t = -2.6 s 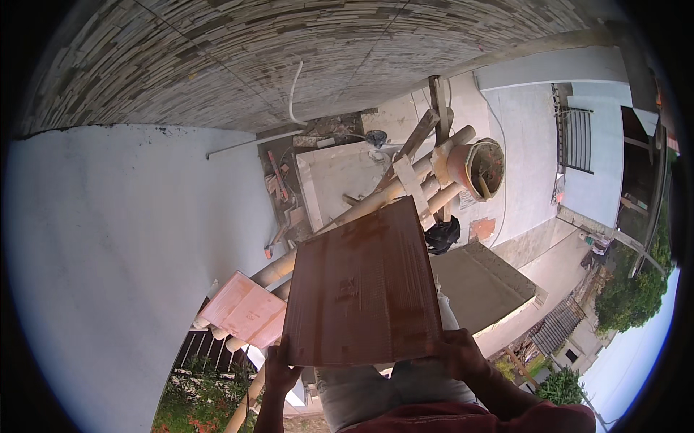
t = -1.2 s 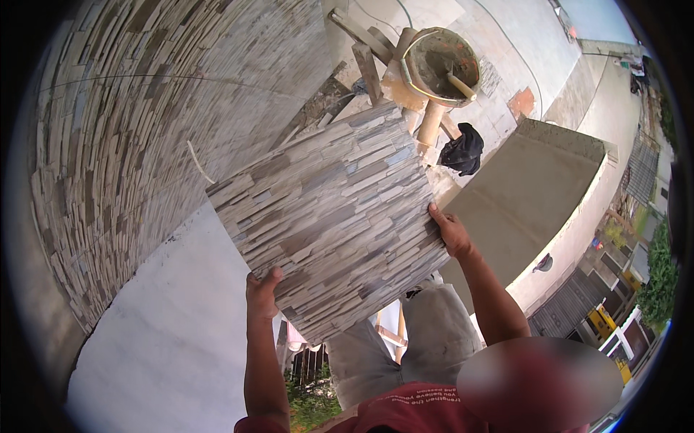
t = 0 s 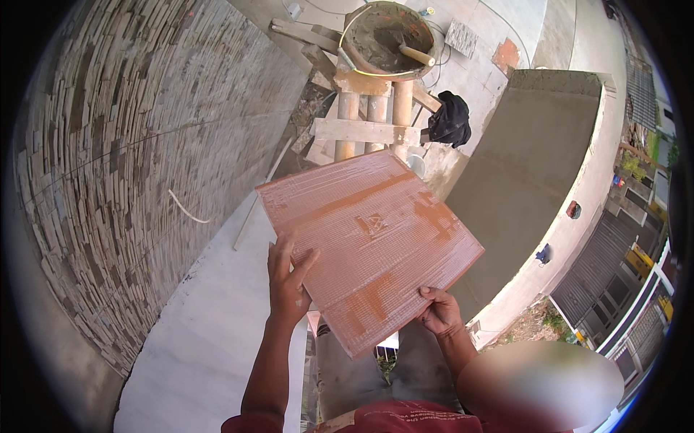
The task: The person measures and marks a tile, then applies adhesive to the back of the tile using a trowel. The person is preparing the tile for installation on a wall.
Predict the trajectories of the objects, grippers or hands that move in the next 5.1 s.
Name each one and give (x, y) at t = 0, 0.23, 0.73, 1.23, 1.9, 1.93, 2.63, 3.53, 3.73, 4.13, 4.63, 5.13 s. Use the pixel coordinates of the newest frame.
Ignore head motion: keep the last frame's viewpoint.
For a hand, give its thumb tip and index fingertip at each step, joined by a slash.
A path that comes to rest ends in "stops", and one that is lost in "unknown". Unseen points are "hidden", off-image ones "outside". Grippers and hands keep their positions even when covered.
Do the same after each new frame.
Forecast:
stone-pattern tile with terracotta back: (369, 240) (398, 177) (406, 145) (380, 136) (408, 190) stops
orange mortar bucket with yellow handle: (388, 41) (388, 41) (388, 41) (388, 41) (388, 41) (388, 41) (398, 53) (377, 132) stops
trowel with wooden handle: (410, 52) (410, 52) (410, 52) (410, 52) (416, 48) (416, 47) (456, 74) (389, 110) (382, 126) (371, 115) (378, 121) (363, 154)
left hand: (310, 270)/(314, 250) (303, 188)/(319, 190) (332, 156)/(314, 168) (327, 154)/(314, 161) (331, 118)/(314, 121) (336, 103)/(321, 108) (358, 35)/(364, 32) (368, 99)/(366, 93) (356, 89)/(360, 91) (357, 94)/(358, 100) (350, 91)/(350, 93) (369, 88)/(365, 94)
right hand: (424, 289)/(412, 273) (410, 236)/(404, 220) (389, 194)/(383, 184) (366, 190)/(358, 192) (407, 51)/(407, 48) (406, 50)/(406, 47) (459, 102)/(466, 90) (400, 135)/(399, 114) (406, 148)/(401, 128) (380, 135)/(376, 117) (393, 163)/(383, 137) (394, 187)/(381, 159)

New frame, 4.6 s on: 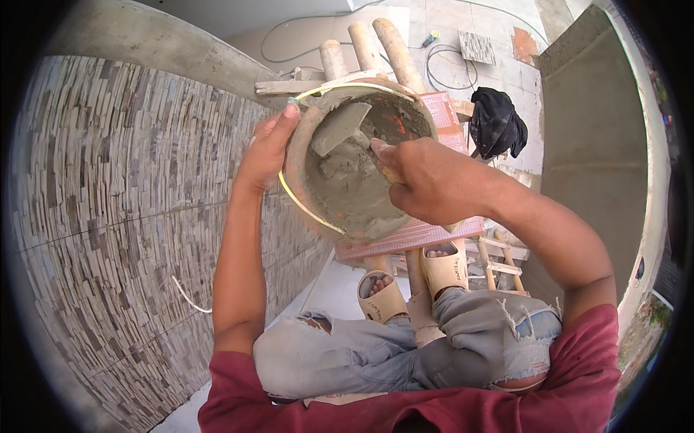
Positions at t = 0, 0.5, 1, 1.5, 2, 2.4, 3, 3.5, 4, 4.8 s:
orange mortar bucket with yellow handle: (359, 162) (365, 160) (362, 159) (363, 160) (362, 169) (356, 159) (363, 161) (361, 161) (371, 169) (380, 160)
trowel with wooden handle: (349, 130) (360, 195) (365, 165) (342, 178) (351, 159) (377, 172) (365, 127) (358, 156) (374, 169) (379, 121)
left hand: (288, 104)/(312, 113) (309, 87)/(330, 106) (305, 91)/(326, 108) (303, 97)/(321, 112) (316, 110)/(335, 121) (294, 98)/(319, 107) (318, 112)/(333, 116) (304, 122)/(318, 126) (327, 128)/(333, 123) (336, 121)/(343, 116)
right hand: (405, 190)/(378, 156) (431, 235)/(395, 196) (426, 198)/(395, 163) (392, 192)/(363, 171) (399, 184)/(391, 171) (419, 181)/(417, 173) (391, 148)/(395, 128) (407, 174)/(411, 164) (411, 181)/(415, 178) (401, 143)/(406, 144)

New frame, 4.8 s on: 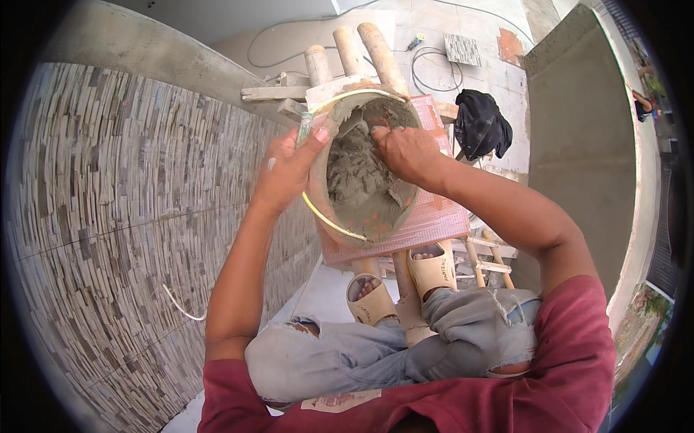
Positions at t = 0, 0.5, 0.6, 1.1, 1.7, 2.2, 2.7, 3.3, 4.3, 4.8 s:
orange mortar bucket with yellow handle: (363, 166) (363, 166) (369, 167) (367, 166) (345, 167) (363, 169) (372, 168) (343, 174) stops
trowel with wooden handle: (363, 126) (349, 136) (352, 134) (359, 147) (356, 146) (370, 163) (371, 167) (337, 145) (316, 162) (319, 180)
left hand: (320, 128)/(327, 122) (320, 134)/(330, 128) (323, 135)/(332, 128) (337, 136)/(341, 123) (287, 131)/(300, 130) (340, 120)/(342, 102) (340, 120)/(341, 110) (299, 136)/(311, 126) (284, 136)/(296, 132) (284, 128)/(296, 124)
right hand: (385, 147)/(390, 148) (389, 162)/(394, 148) (385, 155)/(386, 141) (379, 163)/(387, 153) (390, 184)/(390, 178) (378, 178)/(378, 161) (387, 185)/(383, 176) (376, 170)/(381, 159) (367, 192)/(366, 184) (363, 195)/(353, 177)

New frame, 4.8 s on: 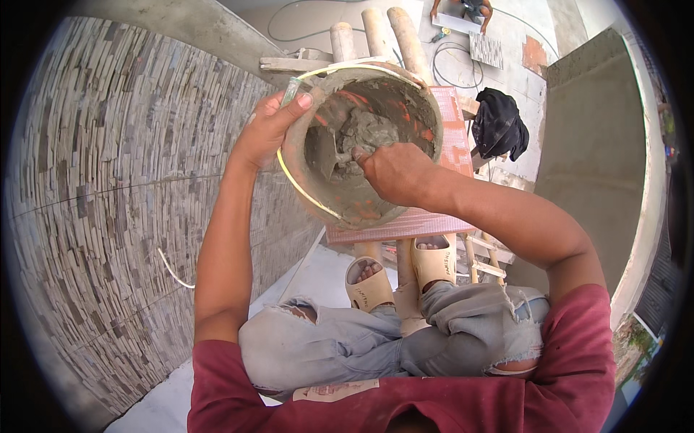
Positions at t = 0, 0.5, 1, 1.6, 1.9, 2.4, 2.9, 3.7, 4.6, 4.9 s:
orange mortar bucket with yellow handle: (361, 146) (357, 143) (365, 147) (375, 146) (374, 143) (332, 120) (319, 129) (338, 125) (376, 135) (385, 143)
trowel with wooden handle: (334, 155) (325, 137) (368, 107) (416, 132) (411, 96) (396, 145) (460, 148) (431, 163) (414, 135) (407, 160)
left hand: (308, 96)/(319, 95) (301, 93)/(310, 90) (316, 98)/(323, 99) (336, 98)/(341, 94) (335, 89)/(340, 88) (250, 94)/(270, 97) (235, 120)/(253, 120) (255, 92)/(269, 96) (331, 88)/(344, 90) (348, 97)/(360, 97)
right hand: (378, 176)/(369, 156) (379, 158)/(379, 159) (395, 140)/(403, 139) (440, 169)/(457, 172) (434, 142)/(449, 140) (427, 183)/(433, 164) (476, 177)/(482, 164) (488, 203)/(497, 186) (440, 152)/(452, 152) (413, 165)/(424, 164)

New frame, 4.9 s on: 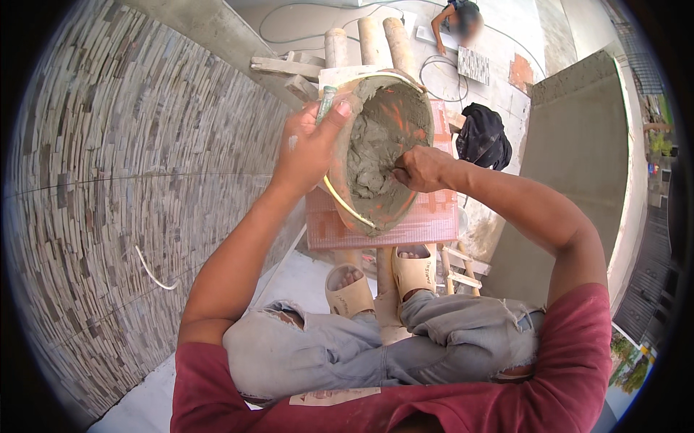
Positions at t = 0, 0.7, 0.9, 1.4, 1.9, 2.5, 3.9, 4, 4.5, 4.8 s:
orange mortar bucket with yellow handle: (377, 152) (263, 151) (215, 172) (205, 204) (203, 193) (211, 205) (210, 210) stops
trowel with wooden handle: (393, 170) (388, 145) (392, 168) (377, 172) (389, 183) (371, 167) (344, 155) (343, 150) (367, 129) (354, 114)
left hand: (345, 103)/(355, 104) (178, 135)/(194, 134) (144, 174)/(154, 171) (129, 218)/(139, 211) (131, 205)/(142, 204) (140, 212)/(152, 212) (145, 222)/(156, 225) (145, 222)/(156, 225) stops
right hand: (399, 175)/(410, 174) (452, 172)/(440, 167) (437, 197)/(432, 185) (412, 192)/(417, 187) (423, 183)/(425, 175) (400, 168)/(402, 157) (371, 163)/(383, 162) (370, 157)/(382, 156) (396, 124)/(392, 116) (385, 114)/(390, 107)

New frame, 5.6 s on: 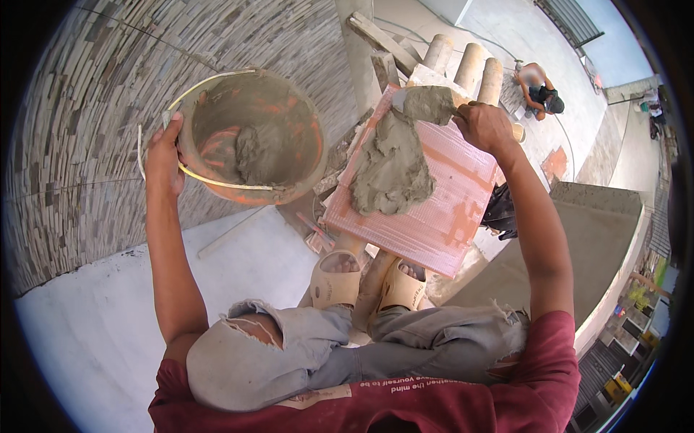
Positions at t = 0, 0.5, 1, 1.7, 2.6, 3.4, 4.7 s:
trowel with wooden handle: (429, 105) (415, 123) (415, 125) (405, 151) (375, 223) (354, 208) (376, 203)
left hand: (177, 114)/(182, 125) (176, 112)/(182, 121) (180, 112)/(185, 123) (185, 106)/(189, 120) (190, 103)/(198, 116) stops
right hand: (454, 123)/(463, 123) (440, 131)/(443, 142) (437, 129)/(446, 150) (425, 165)/(433, 186) (391, 222)/(405, 237) (386, 214)/(387, 212) (403, 215)/(416, 215)

